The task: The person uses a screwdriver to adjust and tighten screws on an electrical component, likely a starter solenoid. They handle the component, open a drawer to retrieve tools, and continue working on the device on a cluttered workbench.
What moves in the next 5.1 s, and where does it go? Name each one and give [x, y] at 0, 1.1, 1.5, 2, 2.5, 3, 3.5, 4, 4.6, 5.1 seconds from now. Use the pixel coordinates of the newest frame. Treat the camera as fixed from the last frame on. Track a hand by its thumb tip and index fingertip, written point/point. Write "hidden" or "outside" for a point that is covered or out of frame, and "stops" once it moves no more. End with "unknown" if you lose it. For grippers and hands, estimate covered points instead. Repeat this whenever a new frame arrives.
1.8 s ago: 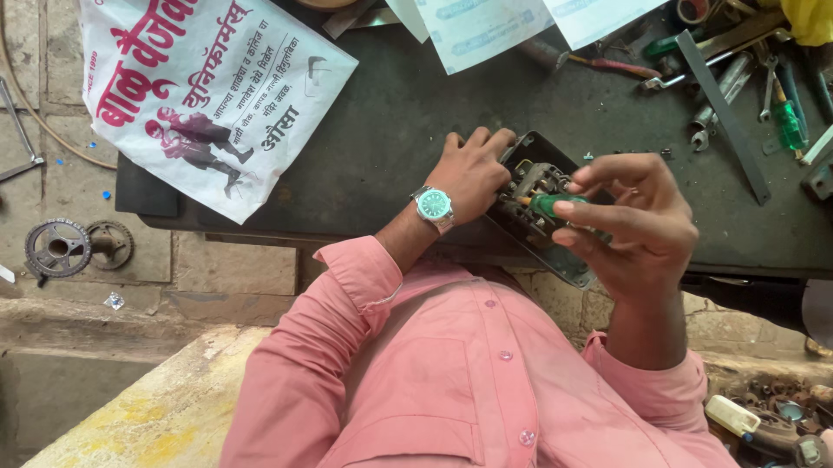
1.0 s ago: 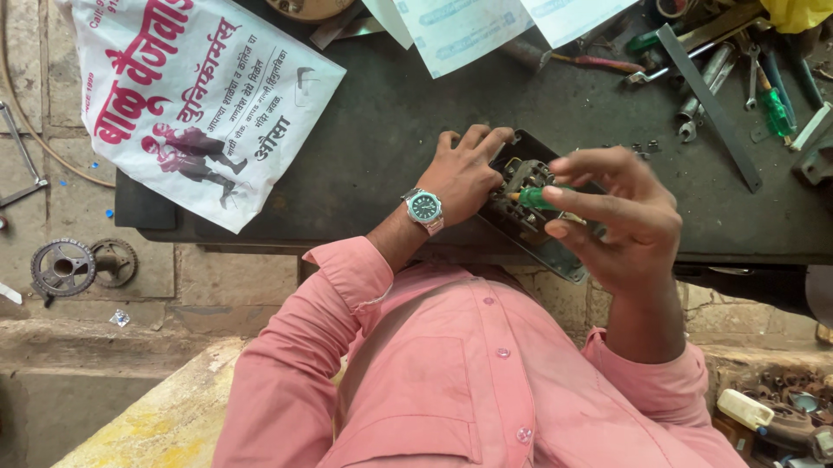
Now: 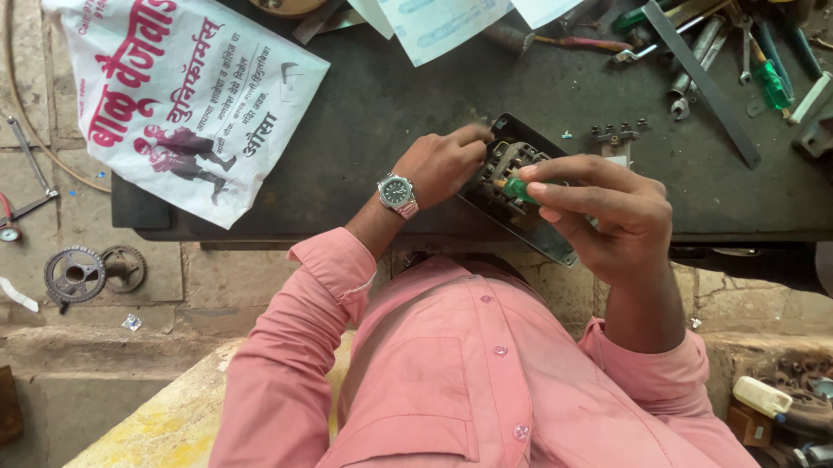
green-handled screwdriver: [521, 190] [608, 153] [610, 148] [630, 144] [578, 150] [573, 154] [577, 153] [576, 153] [560, 151] [560, 148]
left hand: [478, 161]/[476, 159] [473, 164]/[476, 164] [476, 164]/[474, 160] [467, 171]/[467, 164] [469, 184]/[467, 174] stops
right hand: [537, 203]/[533, 187] [621, 160]/[667, 132] [625, 159]/[670, 127] [657, 151]/[717, 116] [588, 155]/[620, 123] [577, 163]/[604, 134] [578, 161]/[607, 132] [601, 156]/[610, 129] [622, 122]/[598, 154] [628, 110]/[603, 147]

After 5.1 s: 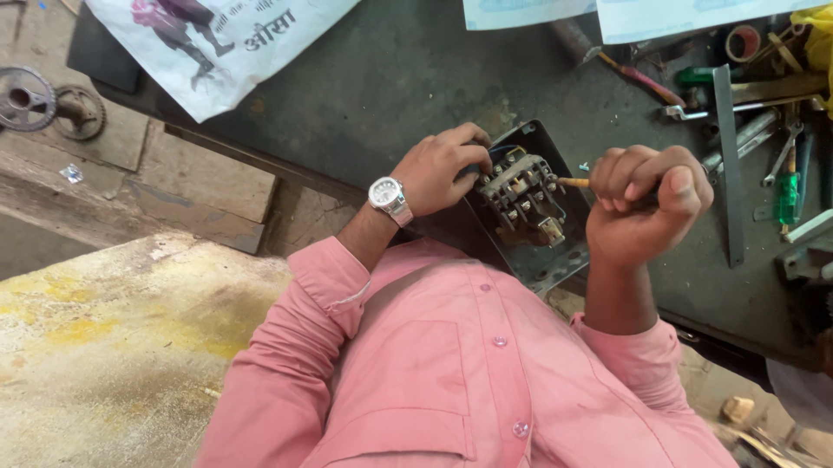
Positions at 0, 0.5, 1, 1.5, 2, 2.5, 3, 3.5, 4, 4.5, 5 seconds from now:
green-handled screwdriver: [592, 183] hidden hidden hidden [616, 182] [620, 185] [624, 188] stops
black metal box with electrical contactor: [534, 207] [540, 223] [540, 223] [540, 223] [543, 210] [539, 221] stops
left hand: [472, 178]/[480, 173] [646, 178]/[670, 113] [685, 246]/[689, 244] [721, 239]/[750, 171] [514, 187]/[487, 120] [515, 199]/[490, 142] [515, 198]/[491, 142] [514, 199]/[489, 143] [514, 196]/[488, 140] [511, 195]/[488, 142] [511, 203]/[489, 141]
right hand: [685, 172]/[636, 200] [656, 174]/[606, 192] [574, 209]/[554, 194] [623, 185]/[589, 179] [693, 168]/[635, 188] [649, 177]/[618, 202] [625, 193]/[642, 166] [629, 203]/[634, 181] [631, 206]/[640, 183] [626, 205]/[644, 177] [628, 212]/[644, 182]

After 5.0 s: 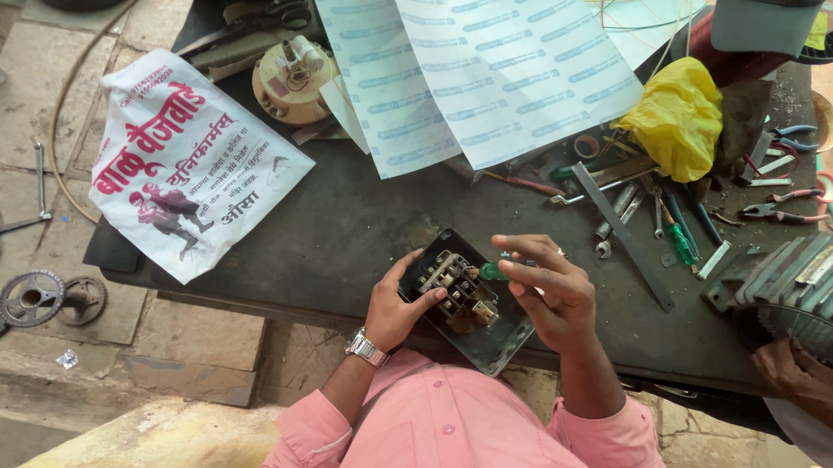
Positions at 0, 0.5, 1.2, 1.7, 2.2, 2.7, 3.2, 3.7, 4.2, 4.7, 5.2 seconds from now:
green-handled screwdriver: [493, 272] [496, 275] [541, 301] [491, 287] [486, 282] [471, 280] [468, 284] [470, 288] [473, 293] hidden hidden
black metal box with electrical contactor: [469, 302] [467, 302] [468, 304] [467, 301] [466, 302] [470, 302] [466, 309] [465, 311] [467, 314] [465, 273] [465, 273]
left hand: [446, 294]/[422, 251] [442, 294]/[420, 256] [445, 297]/[421, 256] [447, 298]/[421, 256] [445, 299]/[420, 256] [448, 297]/[423, 256] [443, 299]/[420, 259] [443, 300]/[421, 260] [446, 304]/[419, 260] [531, 324]/[542, 219] [535, 299]/[546, 273]
right hand: [506, 284]/[501, 263] [507, 285]/[516, 270] [567, 309]/[599, 294] [506, 299]/[529, 277] [501, 293]/[511, 267] [503, 290]/[495, 277] [498, 277]/[493, 298] [495, 283]/[501, 303] [503, 279]/[485, 285] [503, 284]/[482, 285] [508, 287]/[483, 288]

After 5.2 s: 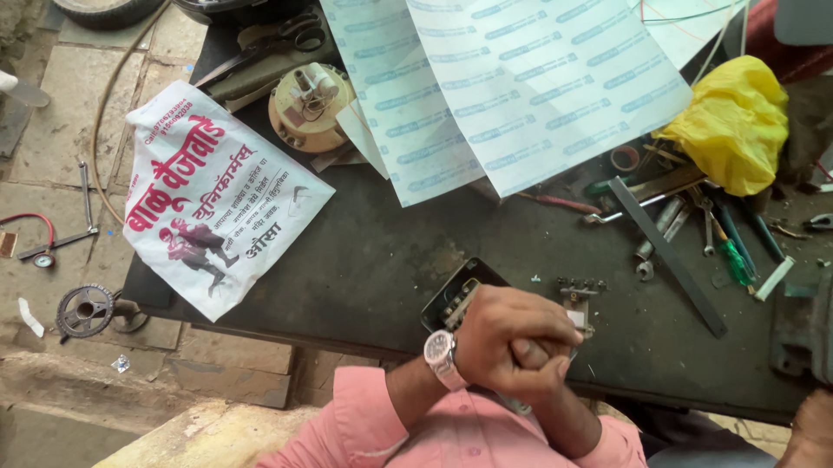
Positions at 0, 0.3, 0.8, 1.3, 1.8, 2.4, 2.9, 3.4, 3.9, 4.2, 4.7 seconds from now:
green-handled screwdriver: hidden hidden hidden [524, 357] [513, 349] [511, 348] [506, 347] [510, 337] [513, 356] [500, 344] [491, 354]
black metal box with electrical contactor: [479, 319] [479, 319] [497, 355] [495, 345] [492, 345] [492, 340] [490, 337] [490, 332] [495, 334] stops
left hand: [556, 366]/[569, 339] [554, 358]/[560, 321] [467, 332]/[438, 285] [463, 339]/[443, 290] [466, 335]/[445, 293] [462, 328]/[442, 287] stops
right hand: [529, 332]/[503, 328] [522, 334]/[492, 333] [520, 336]/[512, 357] [506, 362]/[519, 333] [501, 362]/[507, 334] [522, 354]/[516, 335] [519, 355]/[510, 335] [520, 342]/[525, 323] [527, 370]/[552, 352] [511, 352]/[528, 328] [489, 355]/[505, 345]

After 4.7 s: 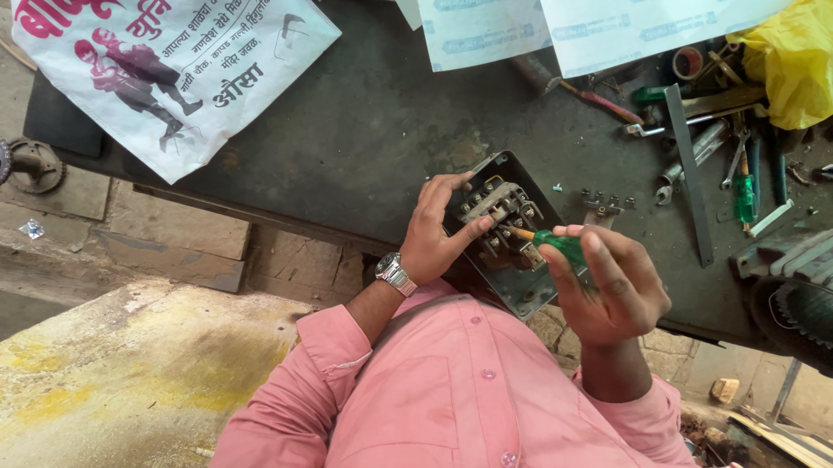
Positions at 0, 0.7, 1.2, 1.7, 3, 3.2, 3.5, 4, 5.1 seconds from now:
green-handled screwdriver: [554, 243] hidden hidden hidden [581, 259] [574, 259] [583, 262] [575, 253] [578, 254]
left hand: [489, 223]/[471, 176] [550, 269]/[544, 168] [631, 283]/[646, 271] [627, 246]/[647, 213] [498, 239]/[486, 188] [495, 231]/[467, 174] [496, 232]/[472, 171] [490, 229]/[483, 172] [484, 226]/[489, 195]
right hand: [543, 247]/[586, 232] [558, 258]/[534, 271] [603, 263]/[622, 260] [568, 206]/[568, 205] [564, 283]/[579, 252] [572, 271]/[583, 248] [558, 279]/[567, 252] [572, 267]/[578, 236] [566, 259]/[595, 235]

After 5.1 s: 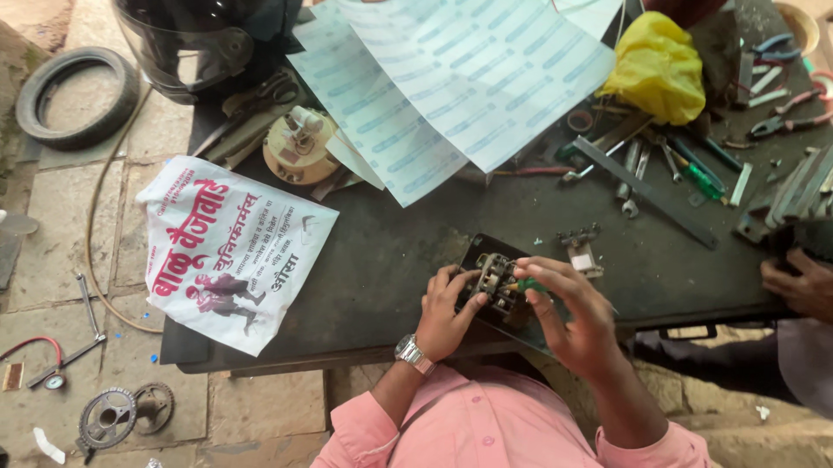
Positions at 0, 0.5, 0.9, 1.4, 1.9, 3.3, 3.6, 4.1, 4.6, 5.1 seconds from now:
left hand: [483, 299]/[478, 275] [487, 302]/[480, 276] [484, 304]/[478, 278] [484, 307]/[479, 281] [519, 295]/[507, 240] [483, 283]/[459, 254] [491, 305]/[472, 284] [480, 309]/[471, 289] [478, 308]/[468, 295] [488, 310]/[472, 295]
right hand: [528, 292]/[528, 267] [525, 303]/[530, 276] [532, 301]/[540, 273] [526, 304]/[534, 278] [547, 285]/[526, 303] [529, 303]/[518, 309] [525, 297]/[517, 298] [552, 322]/[540, 305] [538, 327]/[526, 303] [540, 324]/[527, 301]

